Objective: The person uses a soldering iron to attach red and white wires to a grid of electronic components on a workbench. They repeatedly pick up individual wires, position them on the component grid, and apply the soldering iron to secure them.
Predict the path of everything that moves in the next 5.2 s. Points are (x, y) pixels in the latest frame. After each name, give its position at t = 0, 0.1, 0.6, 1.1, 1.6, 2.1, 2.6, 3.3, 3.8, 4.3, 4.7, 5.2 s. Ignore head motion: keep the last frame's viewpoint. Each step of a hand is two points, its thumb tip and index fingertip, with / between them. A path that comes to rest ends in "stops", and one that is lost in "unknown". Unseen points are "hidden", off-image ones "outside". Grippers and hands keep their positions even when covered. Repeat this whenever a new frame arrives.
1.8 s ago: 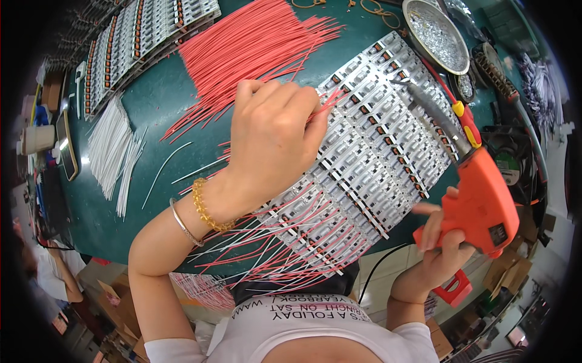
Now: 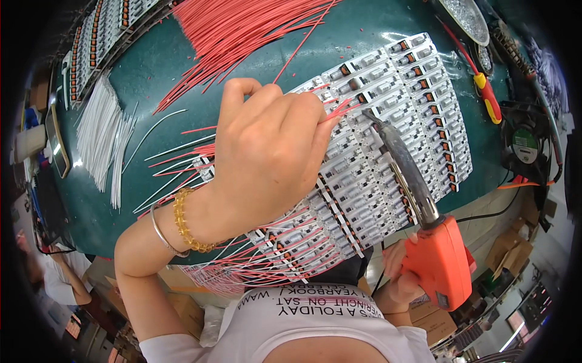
orange soldering gun: (436, 245) (437, 246) (444, 247) (431, 242) (435, 245) (435, 252) (429, 258) (427, 261) (427, 262) (438, 268) (427, 269) (431, 271)
bunch of red wires: (333, 113) (336, 114) (345, 116) (340, 129) (344, 128) (341, 147) (337, 147) (345, 163) (342, 164) (341, 178) (348, 178) (350, 181)
left hand: (325, 121)/(317, 127) (327, 120)/(319, 126) (328, 122)/(318, 130) (334, 135)/(325, 141) (333, 135)/(324, 143) (333, 146)/(330, 152) (332, 144)/(329, 152) (336, 159)/(337, 162) (337, 160)/(336, 163) (347, 171)/(348, 170) stops
right hand: (392, 265)/(397, 241) (398, 288)/(409, 230) (414, 290)/(416, 226) (395, 263)/(388, 261) (397, 283)/(409, 232) (403, 289)/(400, 247) (392, 269)/(386, 267) (390, 271)/(386, 268) (387, 272)/(384, 271) (407, 302)/(414, 249) (388, 279)/(388, 279) (394, 278)/(390, 279)

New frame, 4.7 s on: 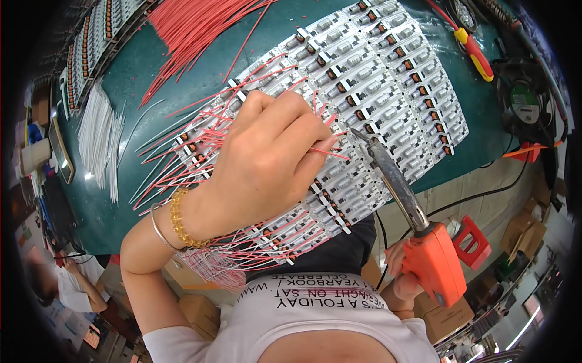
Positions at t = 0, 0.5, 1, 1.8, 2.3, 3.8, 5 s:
orange soldering gun: (432, 250) (437, 252) (442, 252) (429, 256) (431, 260) (439, 259) (433, 258)
bunch of red wires: (323, 147) (326, 150) (329, 148) (339, 150) (324, 138) (323, 156) (356, 158)
left hand: (320, 137)/(320, 137) (322, 136)/(322, 138) (312, 146)/(321, 141) (329, 151)/(333, 147) (333, 150)/(335, 154) (315, 149)/(313, 150) (335, 159)/(343, 160)
right hand: (390, 262)/(390, 263) (396, 260)/(393, 263) (412, 294)/(418, 227) (389, 265)/(392, 257) (389, 270)/(392, 277) (408, 297)/(414, 241) (403, 283)/(394, 272)

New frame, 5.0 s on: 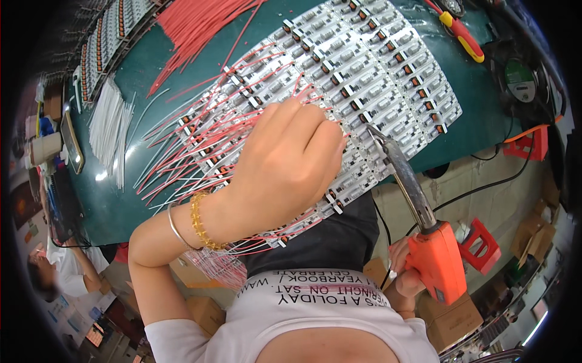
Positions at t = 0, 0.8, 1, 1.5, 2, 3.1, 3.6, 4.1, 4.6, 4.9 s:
orange soldering gun: (436, 249) (445, 243) (444, 243) (445, 246) (450, 243) (453, 244) (453, 243) (455, 247) (440, 257) (430, 251)
left hand: (324, 139)/(330, 137) (295, 93)/(293, 94) (289, 89)/(285, 87) (288, 91)/(289, 90) (299, 88)/(296, 86) (287, 92)/(274, 88) (281, 106)/(268, 102) (289, 106)/(301, 88) (322, 157)/(323, 154) (320, 159)/(321, 156)
right hand: (403, 274)/(396, 265) (418, 279)/(422, 220) (417, 281)/(421, 221) (416, 281)/(422, 221) (420, 275)/(425, 219) (418, 274)/(429, 220) (419, 273)/(429, 220) (421, 274)/(434, 222) (410, 293)/(413, 245) (401, 280)/(393, 273)

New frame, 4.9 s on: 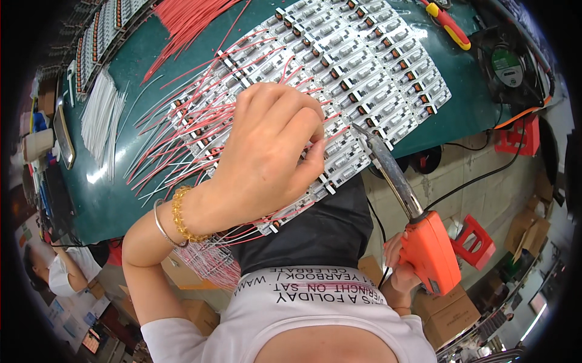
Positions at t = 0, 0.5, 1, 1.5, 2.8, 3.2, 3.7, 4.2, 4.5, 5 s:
orange soldering gun: (426, 239) (430, 242) (442, 232) (446, 224) (453, 222) (456, 222) (456, 222) (456, 222) (456, 228) (446, 253)
bunch of red wires: hidden hidden hidden hidden outside outside (234, 7) outside (245, 7) (338, 159)
left hand: (310, 142)/(312, 138) (307, 142)/(311, 138) (282, 81)/(281, 66) outside outside outside outside outside (226, 11)/(225, 15) (330, 150)/(325, 147)
right hand: (399, 269)/(389, 264) (395, 267)/(389, 253) (415, 269)/(416, 212) (419, 254)/(411, 234) (425, 251)/(429, 205) (428, 251)/(432, 204) unknown

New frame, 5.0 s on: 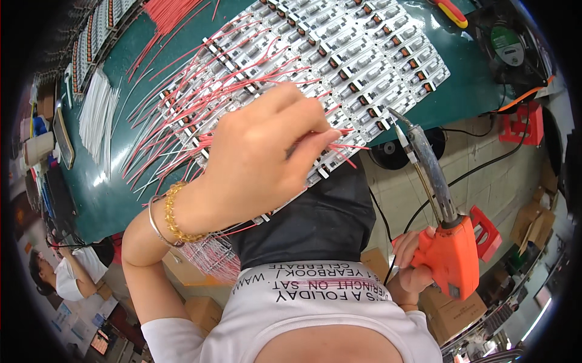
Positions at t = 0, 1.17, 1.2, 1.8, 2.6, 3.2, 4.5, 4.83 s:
orange soldering gun: (452, 242) (441, 239) (440, 239) (434, 246) (446, 250) (434, 249) (491, 205) (524, 161)
bunch of red wires: (329, 141) (341, 147) (340, 147) (350, 162) (350, 169) (354, 155) outside hidden
left hand: (321, 132)/(315, 129) (324, 126)/(322, 127) (326, 126)/(325, 126) (337, 138)/(333, 139) (334, 154)/(335, 150) (340, 147)/(336, 146) outside outside
right hand: (424, 284)/(427, 214) (407, 259)/(399, 258) (408, 260)/(400, 256) (404, 271)/(397, 264) (420, 293)/(421, 223) (411, 276)/(399, 265) (462, 248)/(442, 215) (504, 211)/(500, 165)

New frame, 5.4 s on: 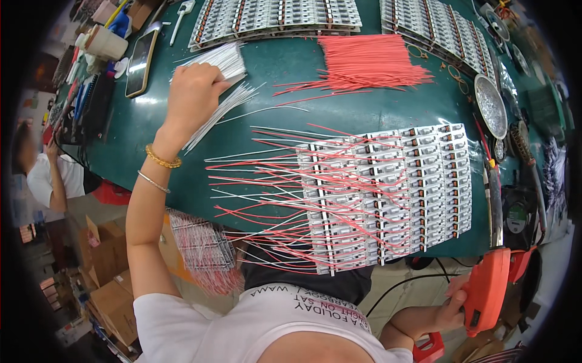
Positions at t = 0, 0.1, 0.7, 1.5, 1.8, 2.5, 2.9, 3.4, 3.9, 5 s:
orange soldering gun: (489, 272) (489, 283) (472, 230) (464, 234) (465, 234) (449, 247) (451, 247) (458, 257) (450, 258) (450, 270)
bunch of white wires: (223, 80) (219, 76) (384, 118) (383, 124) (384, 116) (374, 138) (374, 138) (391, 122) (380, 152) (382, 159)
left hand: (224, 84)/(218, 80) (223, 77)/(218, 77) (385, 124)/(371, 125) (383, 129)/(369, 129) (382, 124)/(370, 124) (383, 145)/(372, 140) (384, 145)/(373, 140) (383, 131)/(377, 128) (385, 155)/(376, 155) (386, 160)/(380, 158)
right hand: (462, 295)/(468, 281) (459, 304)/(479, 275) (452, 267)/(451, 227) (438, 269)/(441, 239) (442, 272)/(442, 236) (427, 278)/(437, 251) (428, 280)/(440, 247) (431, 286)/(437, 250) (426, 288)/(431, 256) (427, 298)/(430, 261)

